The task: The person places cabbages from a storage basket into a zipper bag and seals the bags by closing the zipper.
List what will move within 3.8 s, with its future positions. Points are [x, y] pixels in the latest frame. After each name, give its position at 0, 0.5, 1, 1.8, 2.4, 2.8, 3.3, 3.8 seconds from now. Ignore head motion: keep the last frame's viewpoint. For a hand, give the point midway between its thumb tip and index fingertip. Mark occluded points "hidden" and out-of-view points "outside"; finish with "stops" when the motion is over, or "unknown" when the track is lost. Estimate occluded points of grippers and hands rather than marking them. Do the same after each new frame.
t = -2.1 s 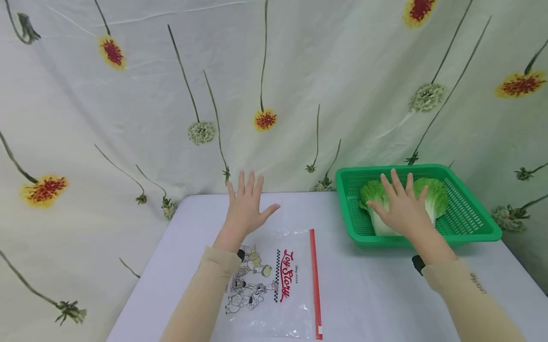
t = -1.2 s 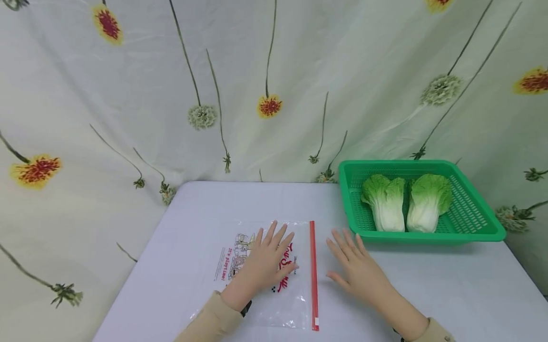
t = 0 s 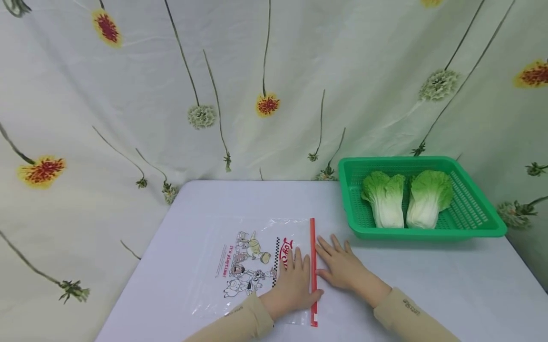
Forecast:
clear zipper bag with red seal: [257, 270] [257, 268] [256, 268] [275, 230] [272, 206] [285, 235] [295, 237] [296, 229]
left hand: [305, 273] [298, 276] [294, 280] [252, 235] [229, 209] [254, 235] [261, 233] [265, 228]
right hand: [305, 258] [302, 258] [297, 259] [290, 230] [296, 226] [300, 243] [302, 237] [352, 178]

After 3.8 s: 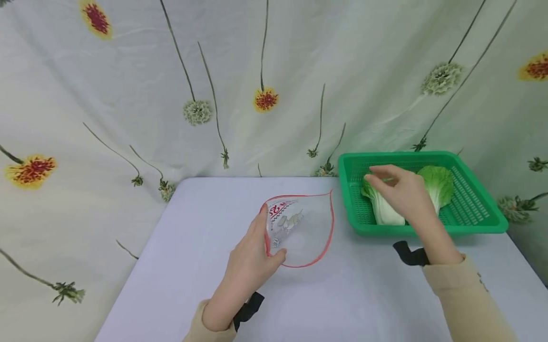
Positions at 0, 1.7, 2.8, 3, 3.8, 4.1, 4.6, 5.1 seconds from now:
clear zipper bag with red seal: [297, 230] [292, 224] [297, 251] [295, 255] [302, 251] [301, 250] [299, 242] [301, 239]
napa cabbage: [384, 201] [384, 133] [272, 219] [281, 226] [296, 247] [295, 249] [298, 245] [301, 240]
left hand: [264, 227] [257, 220] [265, 243] [265, 239] [264, 229] [263, 229] [256, 228] [238, 226]
right hand: [353, 175] [378, 125] [284, 214] [288, 222] [296, 245] [297, 244] [329, 233] [338, 215]

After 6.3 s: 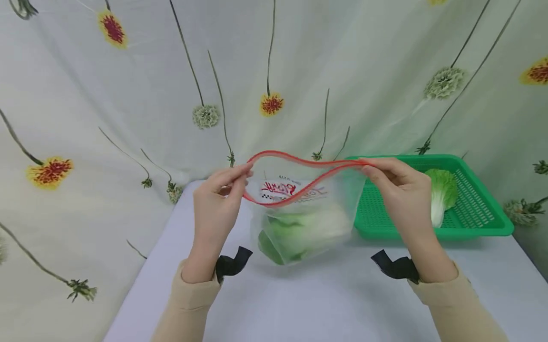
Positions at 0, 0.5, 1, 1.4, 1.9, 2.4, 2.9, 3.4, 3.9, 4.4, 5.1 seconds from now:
clear zipper bag with red seal: [304, 207] [305, 210] [307, 225] [314, 234] [320, 238] [315, 239] [318, 240] [319, 239] [318, 233] [313, 234] [306, 241]
napa cabbage: [304, 234] [304, 234] [304, 241] [308, 245] [315, 248] [309, 249] [310, 247] [312, 246] [311, 244] [306, 246] [300, 259]
napa cabbage: [438, 197] [438, 197] [438, 197] [438, 197] [438, 197] [438, 197] [428, 193] [429, 184] [423, 140] [354, 132] [305, 222]
left hand: [233, 170] [249, 185] [265, 206] [269, 224] [279, 221] [276, 224] [277, 227] [276, 226] [274, 215] [269, 210] [262, 213]
right hand: [351, 167] [344, 180] [325, 210] [329, 221] [363, 185] [437, 170] [431, 188] [433, 178] [426, 128] [342, 136] [292, 224]

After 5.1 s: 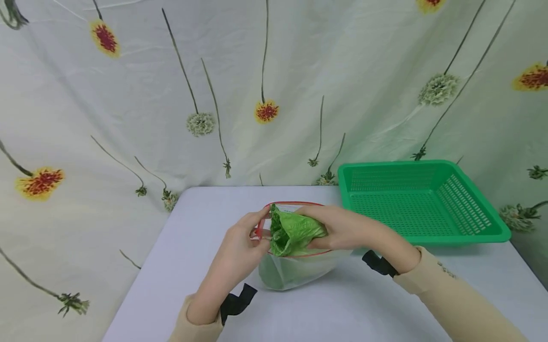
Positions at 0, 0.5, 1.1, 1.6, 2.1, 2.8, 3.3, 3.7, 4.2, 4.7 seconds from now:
clear zipper bag with red seal: [301, 250] [302, 256] [300, 254] [295, 252] [295, 239] [314, 245] [319, 259] [321, 259] [329, 263] [329, 266]
napa cabbage: [296, 269] [297, 276] [295, 277] [290, 274] [292, 267] [312, 271] [319, 293] stops
napa cabbage: [300, 233] [290, 246] [298, 250] [293, 247] [292, 249] [308, 252] [315, 264] [316, 264] [320, 266] [319, 272]
left hand: [257, 222] [255, 228] [249, 230] [236, 230] [212, 210] [232, 216] [242, 222] [242, 222] [250, 222] [254, 226]
right hand: [287, 233] [287, 251] [329, 223] [331, 233] [345, 205] [362, 209] [366, 216] [368, 214] [273, 219] [258, 227]

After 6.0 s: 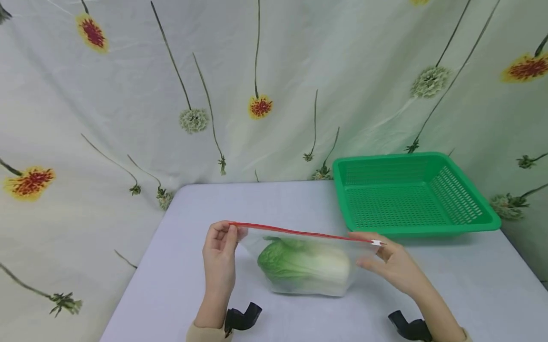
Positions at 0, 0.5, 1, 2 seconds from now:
clear zipper bag with red seal: [307, 260] [305, 261] [293, 273] [303, 276]
napa cabbage: [307, 282] [305, 283] [296, 311] [306, 300]
napa cabbage: [304, 262] [304, 262] [292, 267] [301, 260]
left hand: [226, 225] [241, 247] [229, 246] [246, 248]
right hand: [344, 245] [345, 250] [326, 240] [330, 238]

